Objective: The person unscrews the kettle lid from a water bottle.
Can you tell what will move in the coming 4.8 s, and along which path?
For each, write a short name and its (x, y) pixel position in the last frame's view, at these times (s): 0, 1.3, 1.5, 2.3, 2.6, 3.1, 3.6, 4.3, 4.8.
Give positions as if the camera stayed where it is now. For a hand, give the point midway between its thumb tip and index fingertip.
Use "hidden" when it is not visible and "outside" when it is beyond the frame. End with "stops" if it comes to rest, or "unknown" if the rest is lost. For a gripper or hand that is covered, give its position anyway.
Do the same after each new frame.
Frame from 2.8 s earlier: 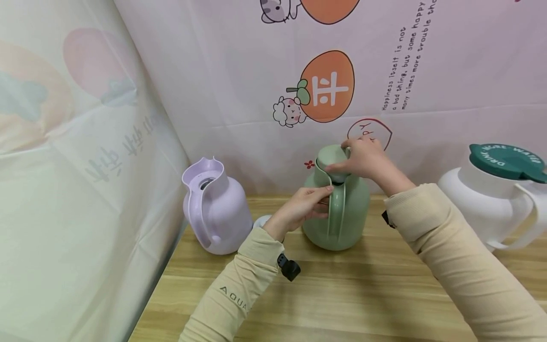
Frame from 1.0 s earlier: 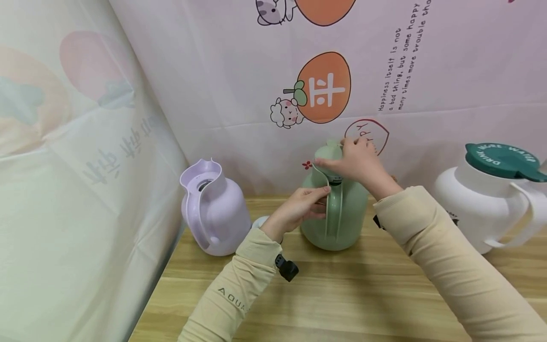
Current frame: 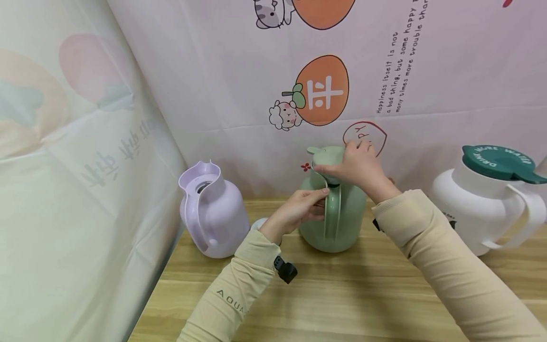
light green kettle lid: (329, 159) (330, 160) (330, 159) (331, 160) (332, 160) (330, 160) (329, 159) (344, 149) (368, 151)
right hand: (339, 158) (339, 158) (339, 159) (341, 162) (344, 161) (335, 149) (333, 155) (356, 134) (380, 137)

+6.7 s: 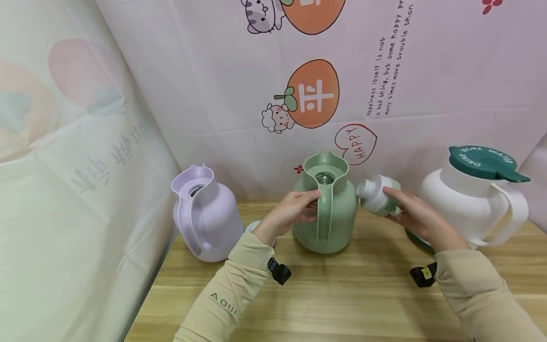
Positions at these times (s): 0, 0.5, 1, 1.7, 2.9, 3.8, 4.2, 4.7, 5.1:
light green kettle lid: (379, 196) (382, 217) (374, 230) stops
left hand: (329, 197) (329, 197) (329, 197) (329, 193) (327, 192) (320, 194) (318, 189) (328, 190) (375, 217)
right hand: (386, 189) (393, 215) (382, 224) (385, 229) (382, 230) (384, 236) (396, 235) (419, 224) (484, 182)

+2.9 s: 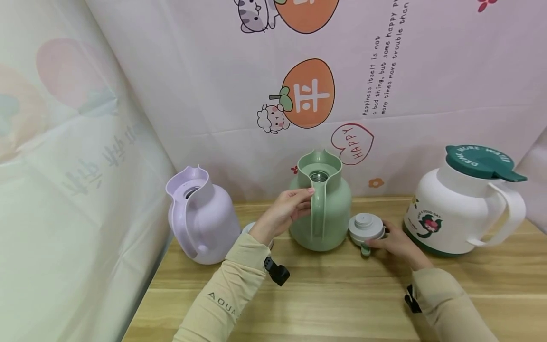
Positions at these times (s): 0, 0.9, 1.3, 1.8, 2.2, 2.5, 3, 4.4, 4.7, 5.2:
left hand: (323, 193) (316, 194) (314, 190) (323, 191) (371, 218) (404, 237) (445, 236) (495, 206) (489, 204) (475, 204)
right hand: (379, 231) (381, 236) (394, 236) (416, 225) (481, 182) (514, 153) (512, 151) (498, 157) (496, 158) (484, 159)

